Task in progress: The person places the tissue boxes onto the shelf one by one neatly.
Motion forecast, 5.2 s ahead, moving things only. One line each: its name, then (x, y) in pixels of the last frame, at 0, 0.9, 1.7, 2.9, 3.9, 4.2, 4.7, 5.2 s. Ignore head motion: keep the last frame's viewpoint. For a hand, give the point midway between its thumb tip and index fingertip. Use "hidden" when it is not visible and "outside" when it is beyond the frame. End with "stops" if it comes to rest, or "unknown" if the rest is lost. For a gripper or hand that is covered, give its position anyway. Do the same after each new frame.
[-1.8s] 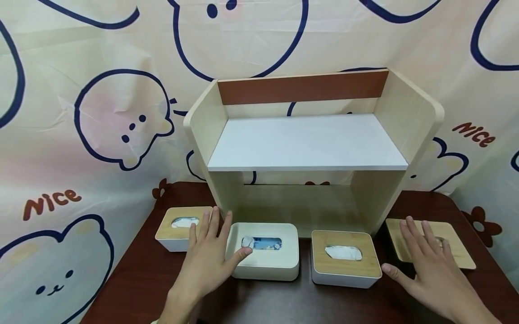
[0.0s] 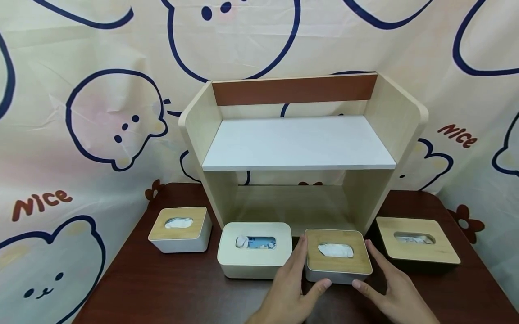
white tissue box with wooden lid: (337, 256) (337, 255) (329, 255) (334, 223) (330, 211) stops
left hand: (312, 254) (305, 260) (297, 258) (306, 227) (302, 214) (302, 214) (306, 213) (308, 211)
right hand: (354, 258) (355, 264) (347, 261) (353, 229) (347, 216) (346, 216) (348, 219) (353, 221)

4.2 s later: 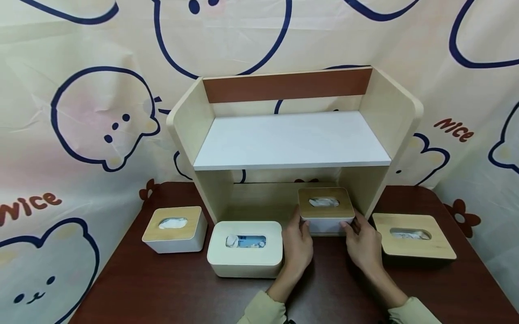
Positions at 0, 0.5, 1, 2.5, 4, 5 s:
left hand: (298, 212) (302, 211) (303, 209) (241, 217) (211, 249) (213, 252)
right hand: (342, 214) (344, 217) (348, 219) (287, 237) (273, 251) (272, 251)

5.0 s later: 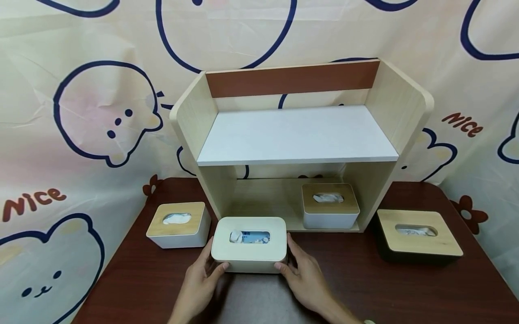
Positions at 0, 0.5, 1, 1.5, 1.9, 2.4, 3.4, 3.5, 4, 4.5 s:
cream plastic tissue box: (250, 244) (252, 244) (258, 231) (262, 215) (261, 208) stops
left hand: (217, 248) (219, 248) (225, 234) (228, 219) (229, 212) (228, 209) stops
right hand: (276, 247) (278, 246) (285, 234) (288, 218) (287, 210) (283, 206) (284, 205) (284, 204) (283, 205) (282, 210)

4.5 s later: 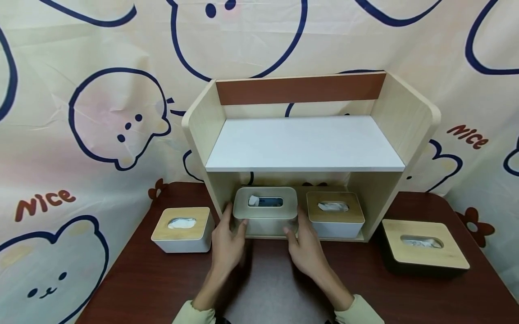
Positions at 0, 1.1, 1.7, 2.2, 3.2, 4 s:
white tissue box with wooden lid: (183, 229) (183, 229) (183, 229) (183, 229) (182, 242) (192, 248)
left hand: (233, 211) (195, 236) (157, 234) (154, 230) (153, 244) (159, 264)
right hand: (287, 216) (249, 239) (222, 243) (203, 241) (198, 248) (213, 246)

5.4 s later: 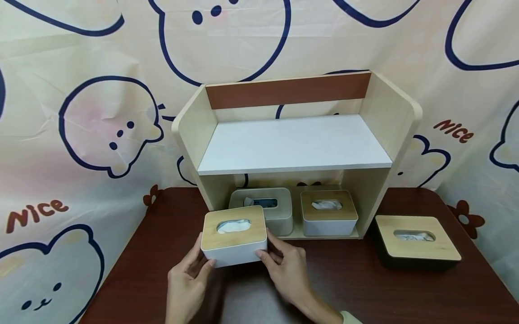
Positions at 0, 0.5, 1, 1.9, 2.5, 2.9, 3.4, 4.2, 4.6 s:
white tissue box with wooden lid: (234, 236) (251, 233) (261, 229) (253, 211) (238, 189) (231, 167) (232, 144) (235, 134) (234, 133)
left hand: (204, 246) (221, 242) (229, 237) (217, 222) (199, 199) (188, 178) (192, 152) (198, 137) (197, 137)
right hand: (256, 240) (272, 239) (282, 235) (279, 219) (268, 195) (262, 173) (261, 151) (259, 134) (258, 135)

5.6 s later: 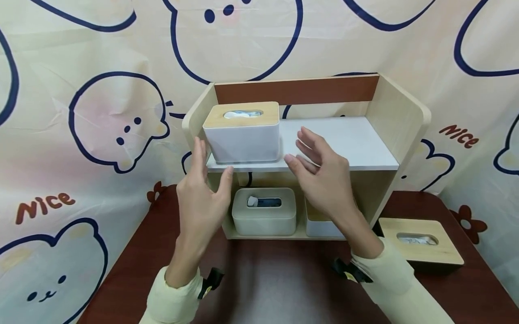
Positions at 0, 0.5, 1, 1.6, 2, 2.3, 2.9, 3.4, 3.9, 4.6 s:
left hand: (210, 152) (228, 196) (259, 217) (306, 227) (344, 234) (363, 239) (384, 249) (389, 250) (387, 251) (388, 254)
right hand: (288, 143) (317, 193) (335, 221) (362, 225) (390, 223) (412, 228) (449, 245) (444, 248) (441, 246) (448, 255)

